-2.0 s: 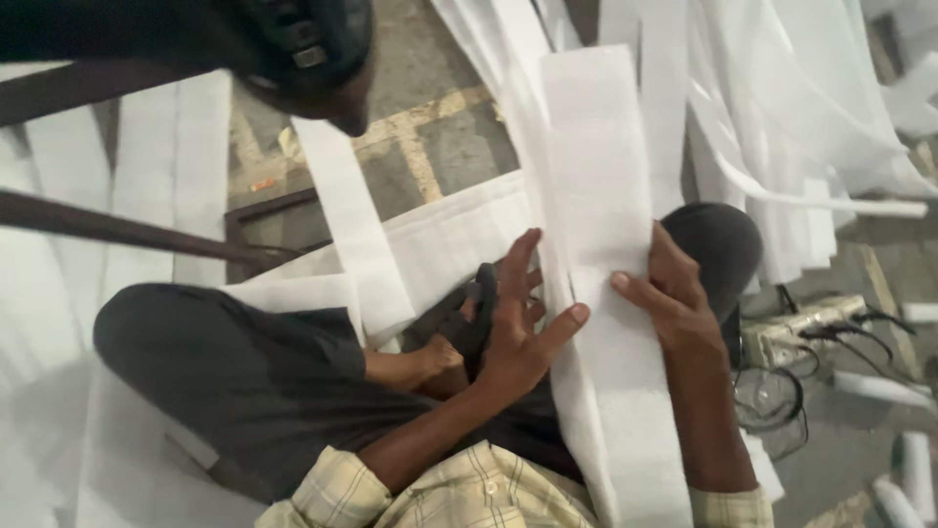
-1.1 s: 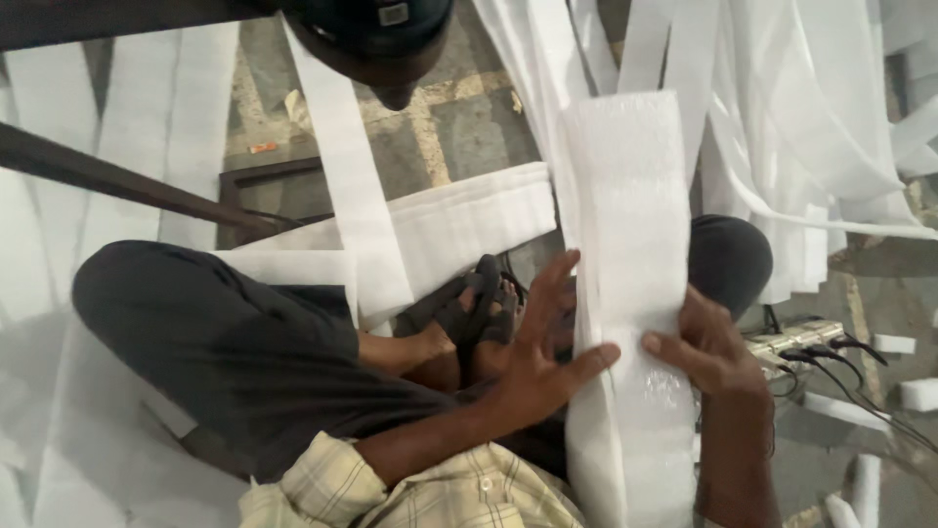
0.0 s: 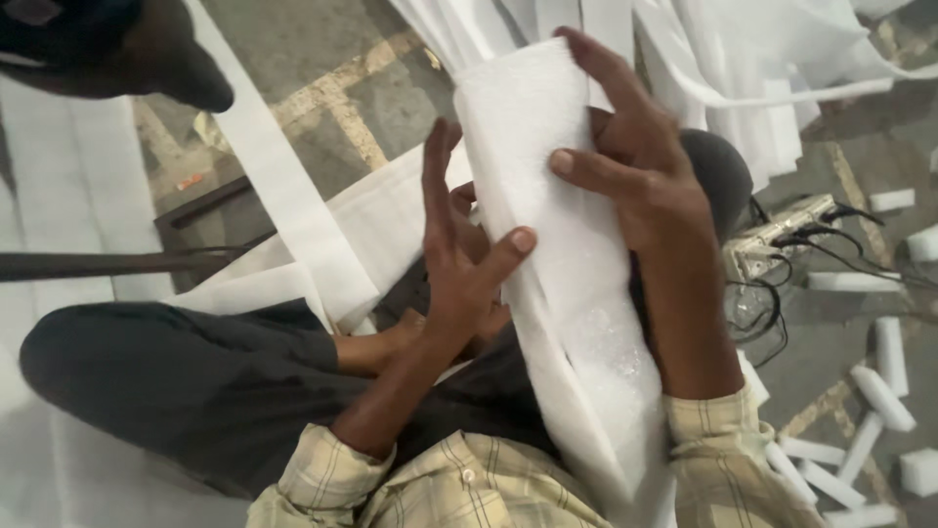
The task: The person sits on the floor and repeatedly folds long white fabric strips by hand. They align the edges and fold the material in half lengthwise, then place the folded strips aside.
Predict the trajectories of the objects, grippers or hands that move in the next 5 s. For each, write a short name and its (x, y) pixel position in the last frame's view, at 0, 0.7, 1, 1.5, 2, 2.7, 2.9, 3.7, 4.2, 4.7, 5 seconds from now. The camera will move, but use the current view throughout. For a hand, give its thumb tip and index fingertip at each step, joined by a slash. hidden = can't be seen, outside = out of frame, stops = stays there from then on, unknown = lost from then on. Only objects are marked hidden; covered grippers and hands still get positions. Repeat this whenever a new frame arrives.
layered white foam strips: (580, 293) (563, 290) (563, 278) (542, 267) (522, 279) (518, 300) (524, 295) (528, 286) (550, 277) (697, 273) (594, 285)
left hand: (525, 236)/(439, 131) (496, 230)/(422, 142) (487, 199)/(421, 121) (474, 180)/(404, 106) (444, 206)/(383, 138) (442, 220)/(374, 160) (447, 235)/(372, 158) (427, 198)/(382, 150) (475, 232)/(435, 188) (549, 111)/(525, 43) (457, 170)/(442, 118)
right hand: (554, 169)/(569, 35) (531, 178)/(525, 53) (516, 128)/(537, 47) (497, 124)/(504, 46) (448, 139)/(454, 75) (443, 157)/(442, 99) (463, 183)/(461, 100) (538, 244)/(548, 207) (599, 270)/(574, 227) (731, 463)/(716, 414) (695, 362)/(648, 321)

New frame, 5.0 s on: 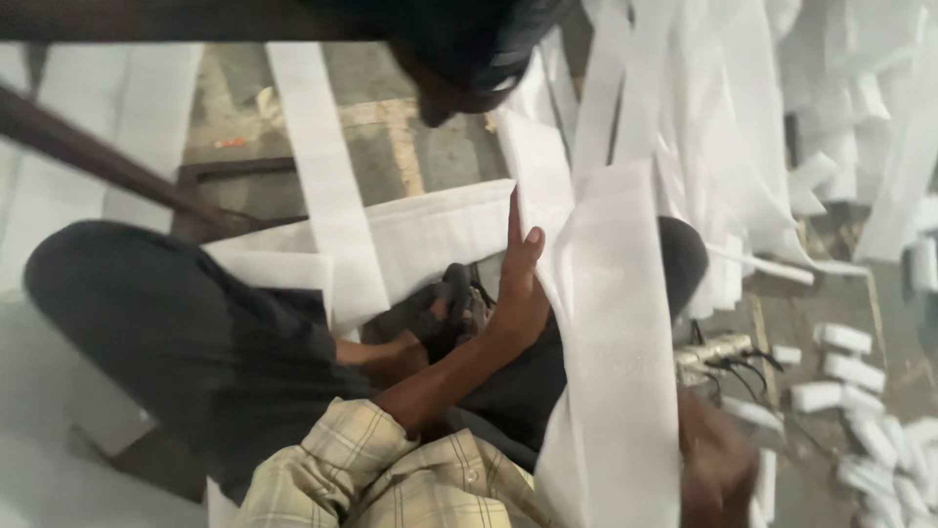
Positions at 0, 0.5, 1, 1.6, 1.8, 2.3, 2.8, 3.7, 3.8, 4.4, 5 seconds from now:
layered white foam strips: (616, 359) (640, 308) (648, 353) (601, 337) (597, 338) (582, 337) (550, 338) (559, 337) (565, 340) (575, 341) (727, 355)
left hand: (541, 232)/(530, 186) (606, 241)/(569, 176) (619, 350)/(587, 263) (545, 250)/(514, 188) (536, 248)/(504, 187) (515, 248)/(478, 192) (455, 264)/(432, 194) (504, 258)/(452, 198) (515, 262)/(463, 201) (549, 262)/(494, 193) (706, 241)/(704, 128)
right hand: (676, 445)/(637, 402) (653, 258)/(649, 187) (672, 247)/(696, 179) (580, 228)/(595, 167) (567, 232)/(577, 171) (538, 220)/(549, 164) (490, 219)/(497, 166) (503, 221)/(508, 171) (511, 227)/(518, 179) (541, 232)/(551, 184) (749, 311)/(772, 201)

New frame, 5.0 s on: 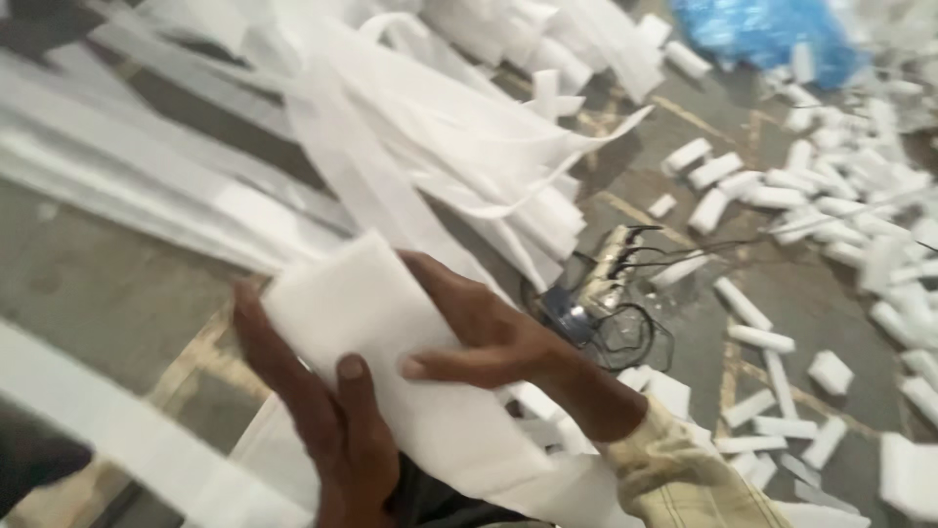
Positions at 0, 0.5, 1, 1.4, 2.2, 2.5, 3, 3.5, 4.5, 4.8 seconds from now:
layered white foam strips: (440, 411) (406, 273) (481, 333) (449, 411) (415, 433) (393, 416) (383, 419) (379, 429) (343, 462) (341, 440)
left hand: (345, 356)/(248, 304) (277, 143)/(193, 97) (404, 271)/(383, 227) (385, 392)/(358, 356) (383, 444)/(334, 401) (355, 423)/(298, 389) (352, 428)/(287, 401) (334, 429)/(265, 412) (232, 527)/(198, 459) outside/(130, 444)
right hand: (418, 371)/(386, 264) (584, 463)/(581, 432) (651, 517)/(622, 480) (503, 429)/(448, 390) (358, 374)/(334, 322) (384, 391)/(351, 355) (338, 378)/(305, 336) (332, 377)/(293, 346) (264, 420)/(225, 387) (228, 381)/(223, 366)

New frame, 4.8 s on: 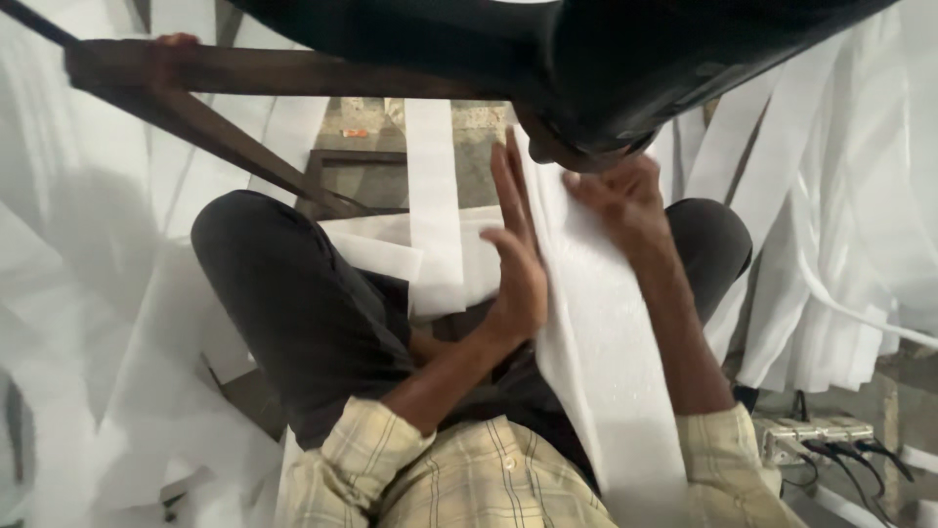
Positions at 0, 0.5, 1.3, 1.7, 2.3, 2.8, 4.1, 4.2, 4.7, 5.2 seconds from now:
layered white foam strips: (601, 323) (594, 327) (621, 354) (633, 364) (653, 389) (628, 377) (591, 339) (599, 338) (609, 380) (604, 404)
left hand: (492, 238)/(506, 157) (545, 217)/(509, 158) (600, 351)/(580, 247) (595, 351)/(583, 261) (607, 325)/(583, 253) (577, 313)/(552, 249) (522, 222)/(517, 182) (528, 249)/(523, 215) (567, 288)/(564, 266) (561, 338)/(535, 289)
right hand: (565, 182)/(571, 167) (556, 183)/(572, 142) (607, 291)/(632, 231) (625, 317)/(640, 255) (665, 332)/(665, 281) (615, 298)/(631, 221) (570, 187)/(581, 154) (568, 224)/(576, 158) (607, 287)/(617, 214) (593, 330)/(596, 264)

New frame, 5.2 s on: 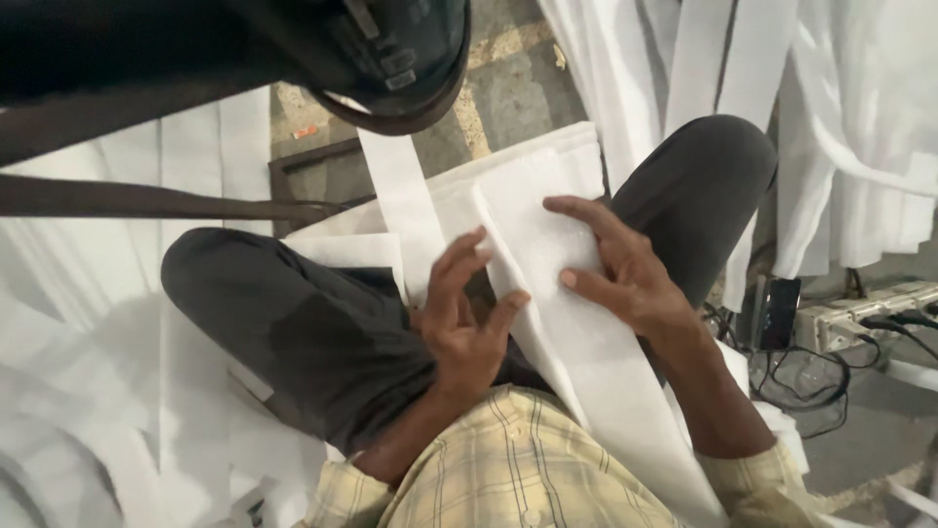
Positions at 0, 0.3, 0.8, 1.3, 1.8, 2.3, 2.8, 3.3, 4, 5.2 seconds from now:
layered white foam strips: (586, 352) (609, 365) (615, 369) (624, 356) (673, 346) (580, 313) (562, 269) (585, 250) (558, 232) (550, 224)
left hand: (528, 295)/(486, 252) (552, 308)/(504, 248) (567, 317)/(536, 247) (560, 305)/(512, 236) (645, 308)/(593, 196) (483, 244)/(492, 209) (371, 107)/(388, 79) (372, 98)/(394, 70) (352, 58)/(395, 33) (318, 110)/(386, 68)
right hand: (560, 278)/(551, 206) (582, 293)/(574, 220) (586, 301)/(581, 224) (603, 295)/(617, 194) (671, 318)/(697, 231) (570, 319)/(598, 229) (626, 329)/(647, 259) (667, 289)/(677, 199) (609, 252)/(627, 172) (589, 216)/(606, 167)

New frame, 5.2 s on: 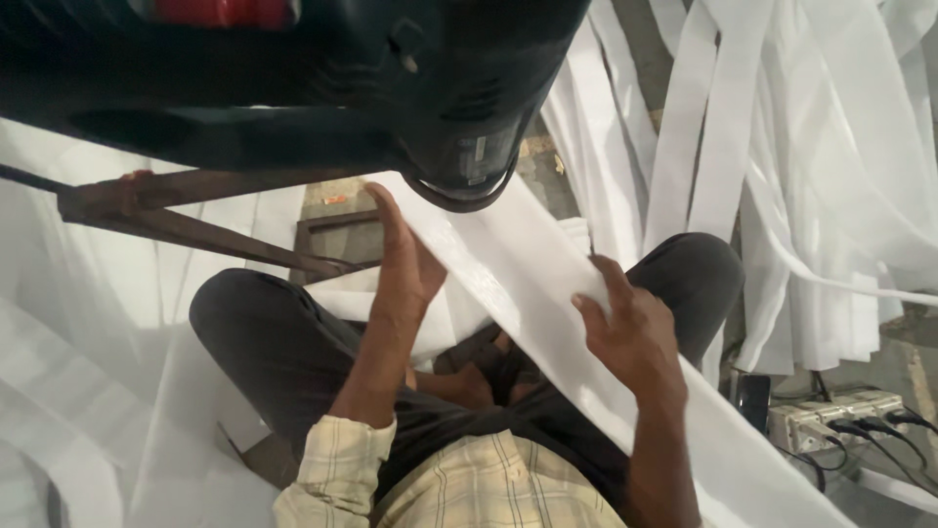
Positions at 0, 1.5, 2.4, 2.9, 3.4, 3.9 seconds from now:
layered white foam strips: (545, 301) (547, 306) (526, 303) (514, 283) (474, 242) (448, 201)
left hand: (365, 190)/(421, 163) (382, 125)/(377, 102) (369, 130)/(413, 111) (405, 174)/(452, 160) (435, 258)/(487, 259) (441, 171)/(420, 127)
right hand: (578, 297)/(594, 258) (692, 453)/(707, 430) (659, 454)/(674, 431) (614, 399)/(625, 396) (540, 289)/(548, 253) (510, 209)/(511, 150)

